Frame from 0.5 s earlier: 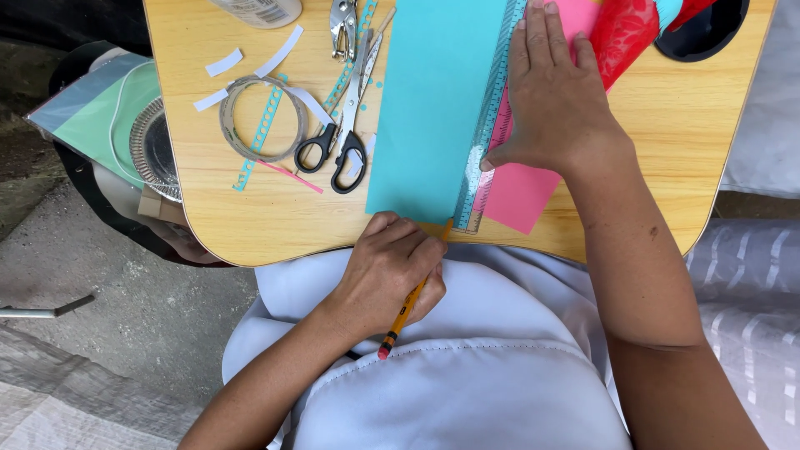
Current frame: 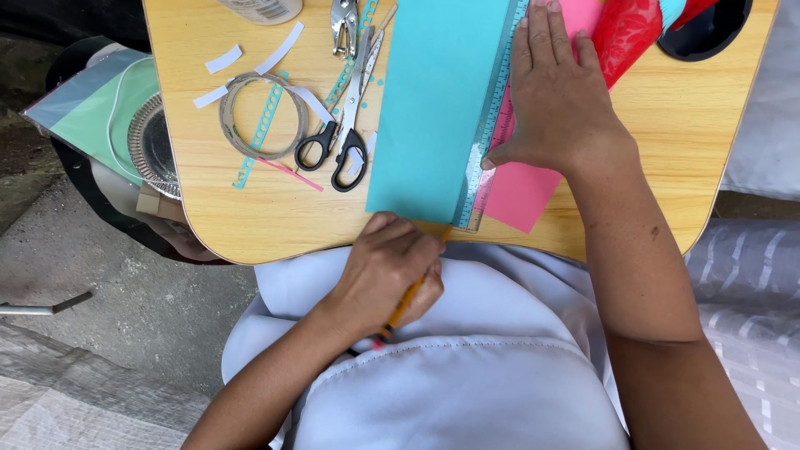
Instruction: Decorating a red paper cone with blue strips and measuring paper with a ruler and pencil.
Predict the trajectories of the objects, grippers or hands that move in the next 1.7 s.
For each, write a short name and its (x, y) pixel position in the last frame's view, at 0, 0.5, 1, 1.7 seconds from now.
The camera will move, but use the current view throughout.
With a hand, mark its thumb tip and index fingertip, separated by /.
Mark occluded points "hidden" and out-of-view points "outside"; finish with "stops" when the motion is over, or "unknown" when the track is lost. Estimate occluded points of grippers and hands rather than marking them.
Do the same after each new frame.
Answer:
yellow pencil: (411, 292) (422, 230) (404, 256) (306, 36)
clear plastic ruler: (495, 105) (517, 87) stops
turquoise paper sheet: (444, 99) (444, 99) (443, 86) (428, 77)
left hand: (429, 261)/(431, 260) (414, 232)/(406, 237) (411, 253)/(412, 256) (300, 82)/(299, 91)
right hand: (486, 168)/(523, 20) (511, 160)/(533, 60) (474, 5)/outside outside

